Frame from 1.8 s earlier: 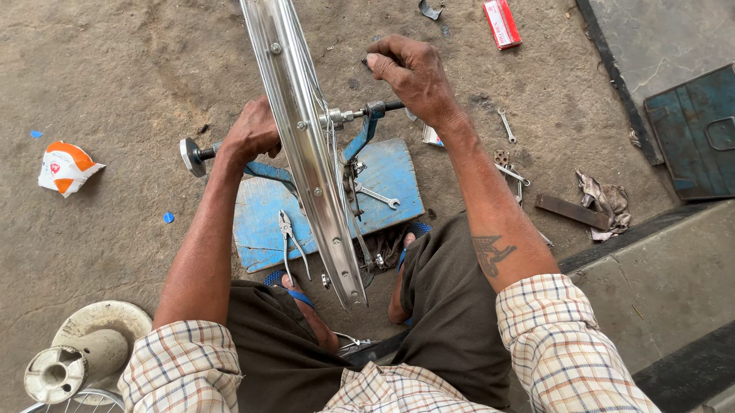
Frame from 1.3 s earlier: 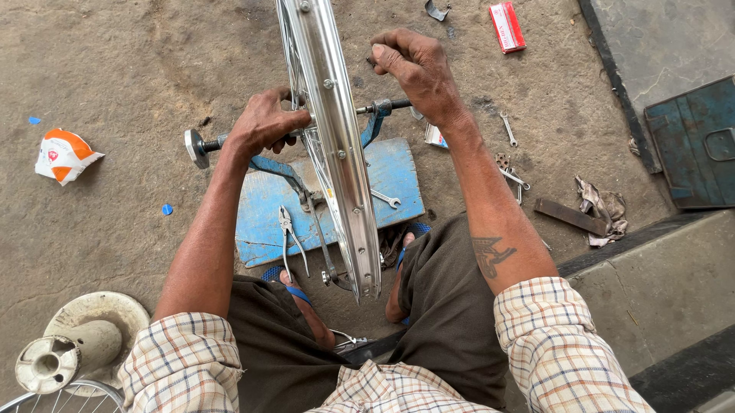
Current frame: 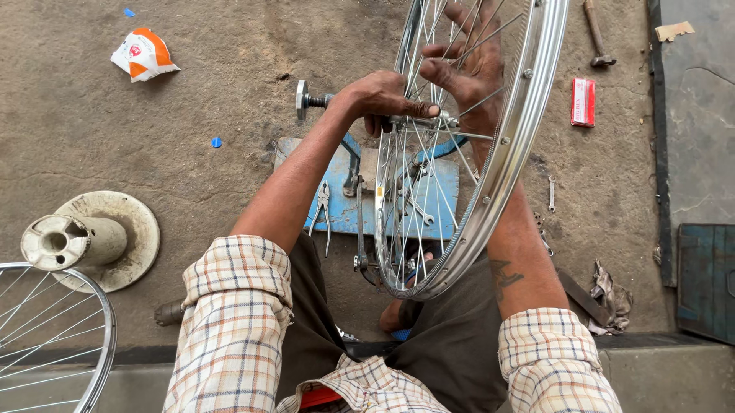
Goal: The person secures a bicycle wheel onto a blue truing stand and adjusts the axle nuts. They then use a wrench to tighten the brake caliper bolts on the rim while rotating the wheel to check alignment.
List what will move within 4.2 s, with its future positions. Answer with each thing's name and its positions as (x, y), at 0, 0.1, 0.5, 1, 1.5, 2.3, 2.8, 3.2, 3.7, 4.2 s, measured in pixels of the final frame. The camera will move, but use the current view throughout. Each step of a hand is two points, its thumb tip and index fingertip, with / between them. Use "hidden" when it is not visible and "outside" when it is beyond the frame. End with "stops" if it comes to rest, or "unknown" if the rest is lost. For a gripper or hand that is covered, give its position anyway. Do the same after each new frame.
chrome spoked bicycle wheel: (459, 138) (458, 139) (476, 138) (475, 132) (477, 132) (471, 137) (446, 138) (426, 128) (399, 118) (407, 125)
round metal screw knob: (302, 101) (302, 101) (302, 101) (316, 96) (321, 94) (309, 89) stops
left hand: (433, 112)/(389, 116) (434, 109)/(391, 119) (370, 19)/(348, 4) (288, 4)/(301, 33) (268, 4)/(301, 29) (405, 56)/(383, 17) (408, 105)/(402, 89) (408, 103)/(395, 76) (406, 110)/(401, 87) (409, 104)/(395, 85)
right hand: (423, 70)/outside (429, 66)/outside (448, 68)/(463, 7) (452, 62)/(459, 4) (454, 62)/(465, 5) (441, 58)/(441, 53) (470, 66)/(474, 37) (523, 107)/(513, 116) (544, 99)/(524, 103) (535, 104)/(519, 116)

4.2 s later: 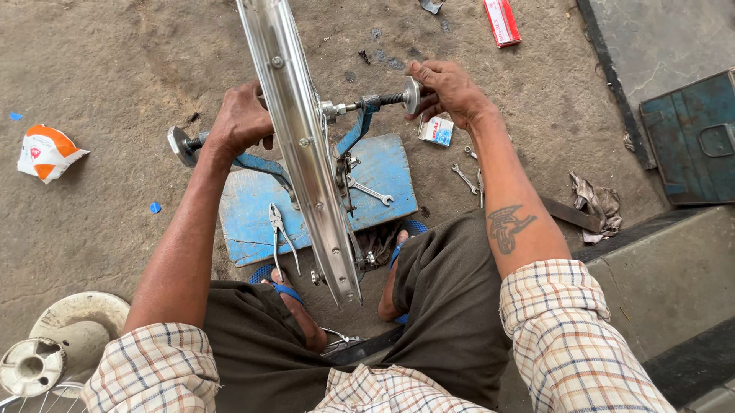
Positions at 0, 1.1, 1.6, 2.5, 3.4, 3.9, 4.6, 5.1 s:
chrome spoked bicycle wheel: (304, 135) (320, 135) (324, 145) (331, 150) (332, 152) (324, 151) (322, 131) (312, 113)
round metal screw knob: (411, 96) (409, 98) (410, 98) (408, 96) (408, 100) (395, 93) (400, 82) (389, 85)
left hand: (293, 116)/(277, 100) (287, 120)/(277, 95) (286, 120)/(275, 91) (288, 117)/(272, 83) (293, 119)/(274, 79) (284, 102)/(270, 80) (284, 113)/(262, 63) (286, 107)/(267, 80)
right hand: (414, 67)/(409, 82) (413, 95)/(404, 76) (417, 73)/(401, 86) (415, 78)/(400, 79) (405, 85)/(394, 78) (370, 78)/(380, 84) (378, 47)/(376, 52) (368, 60)/(369, 63)

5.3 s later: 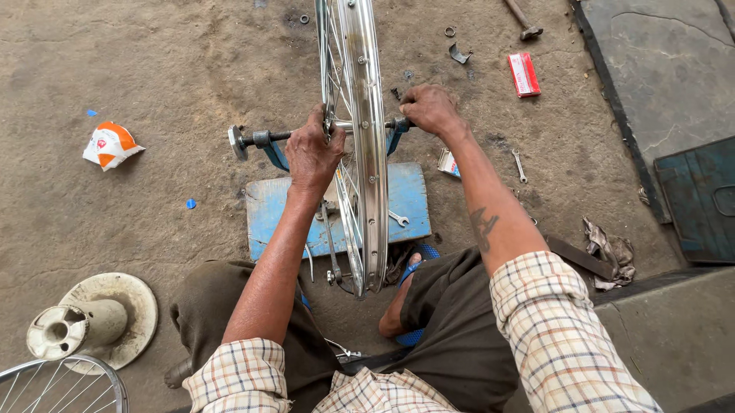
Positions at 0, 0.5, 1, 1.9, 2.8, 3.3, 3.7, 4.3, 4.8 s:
chrome spoked bicycle wheel: (356, 135) (361, 138) (371, 137) (383, 142) (385, 142) (397, 142) (404, 150) (380, 160) (348, 156)
round metal screw knob: (237, 142) (237, 142) (237, 142) (250, 148) (257, 127) (256, 126) (261, 151) (250, 142) (241, 140)
round metal screw knob: (425, 118) (435, 121) (443, 121) (443, 127) hidden hidden (453, 130) (442, 127) (433, 124)
left hand: (335, 127)/(323, 104) (337, 128)/(324, 107) (328, 133)/(325, 110) (278, 117)/(268, 133) (268, 101)/(263, 115) (275, 104)/(268, 117) (292, 120)/(282, 135) (271, 115)/(265, 132) (262, 120)/(258, 128)
right hand: (409, 108)/(406, 110) (418, 97)/(414, 100) (433, 107)/(433, 118) (420, 114)/(432, 118) (425, 114)/(430, 117) (414, 110)/(417, 103) (418, 121)/(426, 124) (414, 96)/(421, 103) (406, 95)/(410, 99)

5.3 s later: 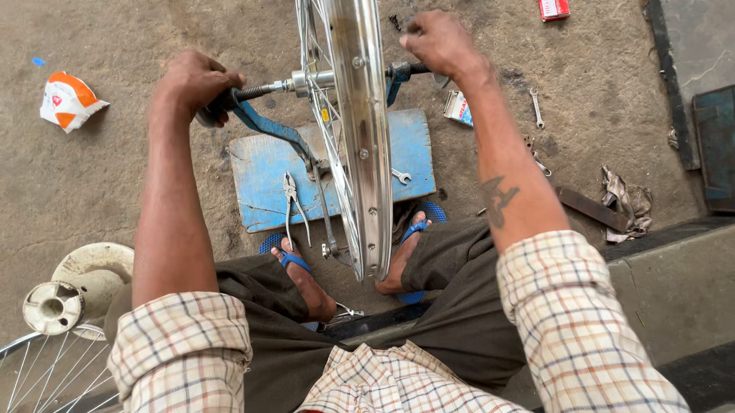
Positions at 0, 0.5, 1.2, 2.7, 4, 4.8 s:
chrome spoked bicycle wheel: (347, 117) (357, 121) (358, 122) (364, 114) (393, 97) (406, 121)
round metal screw knob: (208, 114) (210, 121) (209, 104) (218, 125) (217, 98) (224, 112)
left hand: (226, 72)/(225, 84) (233, 78)/(226, 95) (217, 68)/(216, 84) (234, 87)/(232, 104) (227, 61)/(226, 78) (242, 75)/(233, 86)
right hand: (410, 29)/(414, 37) (411, 35)/(418, 44) (408, 36)/(412, 43) (410, 47)/(416, 63) (435, 38)/(437, 45) (418, 39)/(418, 35)

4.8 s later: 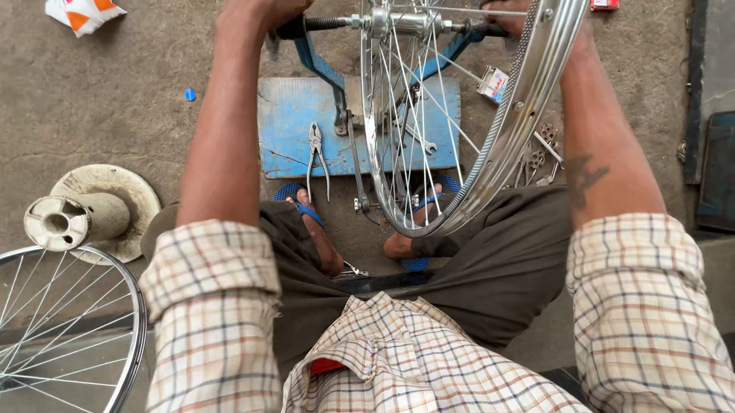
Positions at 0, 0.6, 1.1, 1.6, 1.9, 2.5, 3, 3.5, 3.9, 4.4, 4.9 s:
chrome spoked bicycle wheel: (459, 86) (461, 86) (463, 85) (433, 55) (434, 49) (418, 67) (411, 71) (421, 64) (421, 58) (432, 65) (448, 68)
round metal screw knob: (272, 41) (273, 42) (273, 43) (262, 33) (285, 15) (266, 28) (262, 12) (271, 16) (269, 18) (269, 13) (268, 22)

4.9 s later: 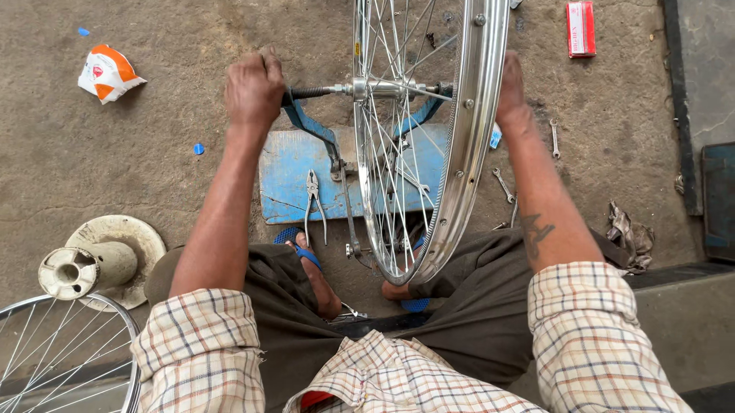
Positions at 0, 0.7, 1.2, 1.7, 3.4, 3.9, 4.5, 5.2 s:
chrome spoked bicycle wheel: (425, 122) (439, 140) (424, 140) (411, 128) hidden (407, 148) (424, 129) (433, 132)
right hand: (462, 68)/(472, 77) (476, 68)/(480, 87) (488, 68)/(485, 86) (479, 63)/(478, 78) unknown

